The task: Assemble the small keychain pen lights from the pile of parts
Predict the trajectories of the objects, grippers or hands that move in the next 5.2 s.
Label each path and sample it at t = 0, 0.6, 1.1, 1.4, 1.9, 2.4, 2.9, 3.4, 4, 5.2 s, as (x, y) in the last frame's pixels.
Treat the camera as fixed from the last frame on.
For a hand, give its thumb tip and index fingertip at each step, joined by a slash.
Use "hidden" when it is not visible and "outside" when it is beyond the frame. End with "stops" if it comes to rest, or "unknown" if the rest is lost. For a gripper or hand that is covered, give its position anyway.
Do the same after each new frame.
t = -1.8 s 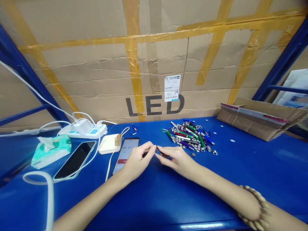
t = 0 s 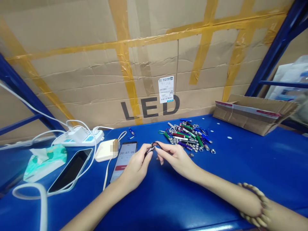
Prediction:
black pen light body: (148, 151) (152, 156) (165, 173) (151, 162) (153, 165) (156, 169) (160, 173) (156, 163) (159, 169) (175, 145)
black carabiner clip: (156, 145) (157, 147) (162, 137) hidden hidden hidden hidden hidden hidden hidden
left hand: (153, 151)/(157, 153) (159, 154)/(155, 159) (166, 176)/(168, 173) (158, 157)/(159, 163) (161, 160)/(158, 167) (161, 165)/(161, 171) (169, 166)/(164, 175) (153, 162)/(160, 164) (162, 171)/(168, 168) (151, 154)/(152, 155)
right hand: (156, 148)/(160, 160) (160, 147)/(153, 147) (163, 137)/(156, 138) (181, 128)/(175, 126) (156, 158)/(153, 159) (157, 159)/(158, 165) (169, 135)/(168, 139) (166, 148)/(164, 150) (177, 146)/(175, 148) (177, 179)/(175, 173)

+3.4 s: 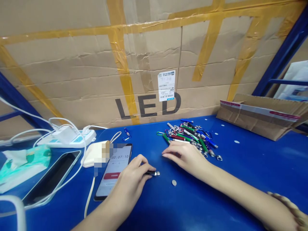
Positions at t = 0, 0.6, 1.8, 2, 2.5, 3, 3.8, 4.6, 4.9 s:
black pen light body: (152, 173) (155, 181) (176, 151) hidden hidden hidden hidden hidden hidden
blue pen light body: (127, 133) (127, 133) (127, 133) (127, 133) (127, 133) (126, 136) (150, 128) (162, 156) (164, 163)
blue carabiner clip: (127, 139) (127, 139) (127, 139) (127, 139) (127, 139) (134, 138) (149, 137) (157, 173) (163, 196)
left hand: (149, 171)/(157, 173) (159, 182)/(166, 178) (146, 162)/(147, 163) (144, 161)/(146, 161) (111, 139)/(116, 137) (125, 136)/(125, 132) (152, 129)/(153, 125) (163, 167)/(160, 156) (171, 175)/(168, 171)
right hand: (165, 153)/(162, 155) (177, 150)/(175, 153) (178, 194)/(175, 185) (179, 151)/(175, 154) (165, 158)/(161, 160) (168, 155)/(163, 158) (171, 144)/(165, 137) (159, 151)/(157, 149) (158, 150)/(151, 152)

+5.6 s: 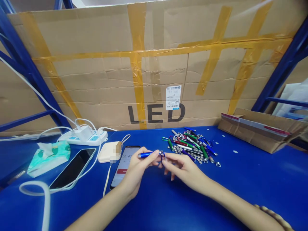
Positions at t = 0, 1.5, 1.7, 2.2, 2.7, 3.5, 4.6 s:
blue pen light body: (147, 155) (156, 166) (157, 163) hidden hidden (156, 160) hidden
blue carabiner clip: (161, 163) (166, 158) (165, 158) (164, 161) (165, 163) (163, 161) (168, 166)
left hand: (161, 150)/(152, 156) (164, 152)/(161, 161) (164, 152)/(161, 161) (162, 155)/(158, 168) (162, 156)/(155, 168) (160, 156)/(162, 161) (168, 157)/(164, 172)
right hand: (162, 162)/(157, 164) (168, 153)/(160, 151) (166, 155)/(159, 153) (165, 166)/(155, 153) (163, 167)/(158, 165) (162, 163)/(162, 164) (170, 162)/(166, 167)

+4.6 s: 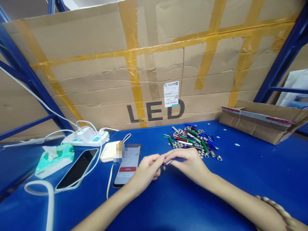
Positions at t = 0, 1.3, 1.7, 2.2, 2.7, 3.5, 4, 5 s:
blue carabiner clip: (167, 162) (167, 165) (169, 159) (164, 153) (163, 151) (165, 160) (169, 162) (167, 158)
left hand: (166, 153)/(163, 169) (161, 157)/(156, 169) (161, 156)/(162, 163) (161, 155)/(160, 159) (162, 155)/(160, 159) (160, 155)/(159, 164) (160, 158)/(161, 165) (161, 156)/(161, 161)
right hand: (169, 158)/(165, 163) (163, 165)/(165, 172) (165, 159)/(164, 165) (163, 154)/(167, 167) (163, 152)/(168, 166) (163, 164)/(162, 164) (164, 163)/(168, 171) (162, 160)/(171, 170)

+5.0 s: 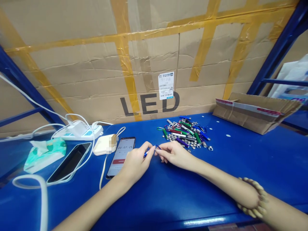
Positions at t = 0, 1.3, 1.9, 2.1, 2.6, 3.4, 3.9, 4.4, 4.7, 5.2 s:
blue pen light body: (147, 153) (145, 156) (147, 153) (148, 153) (154, 155) (159, 157) (151, 151) (151, 152) hidden hidden
blue carabiner clip: (159, 149) (161, 156) (163, 150) (159, 145) hidden hidden hidden hidden hidden hidden
pile of pen light parts: (185, 132) (185, 132) (185, 132) (185, 132) (185, 132) (185, 132) (185, 132) (185, 132) (185, 132) (197, 136)
left hand: (153, 148)/(154, 153) (153, 149)/(150, 161) (153, 148)/(153, 153) (155, 149)/(157, 151) (159, 154)/(161, 151) (164, 155)/(162, 151) (153, 151)/(158, 151) (156, 157)/(156, 151) (172, 148)/(169, 148) (188, 134)/(180, 127)
right hand: (155, 151)/(163, 161) (155, 158)/(161, 166) (157, 149)/(160, 159) (159, 146)/(159, 153) (177, 131)/(177, 125) (160, 140)/(158, 147) (165, 139)/(162, 141) (175, 133)/(170, 133) (188, 120)/(183, 120) (201, 117)/(197, 116)

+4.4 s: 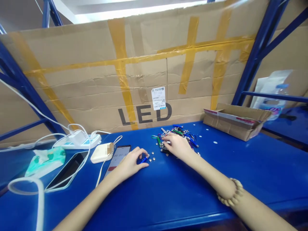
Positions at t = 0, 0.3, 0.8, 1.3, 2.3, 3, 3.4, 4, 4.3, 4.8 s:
left hand: (148, 164)/(149, 158) (163, 155)/(161, 155) (177, 141)/(171, 136) (167, 143)/(164, 137) (201, 152)/(199, 146) (178, 147)/(177, 142) (151, 150)/(152, 148) (151, 170)/(150, 173) (148, 162)/(150, 163) (154, 169)/(156, 170)
right hand: (165, 141)/(162, 141) (176, 129)/(173, 129) (188, 126)/(185, 125) (178, 153)/(173, 152) (184, 131)/(183, 133) (176, 137)/(175, 133) (169, 132)/(168, 134) (149, 166)/(145, 166) (177, 150)/(175, 145) (175, 146)/(174, 146)

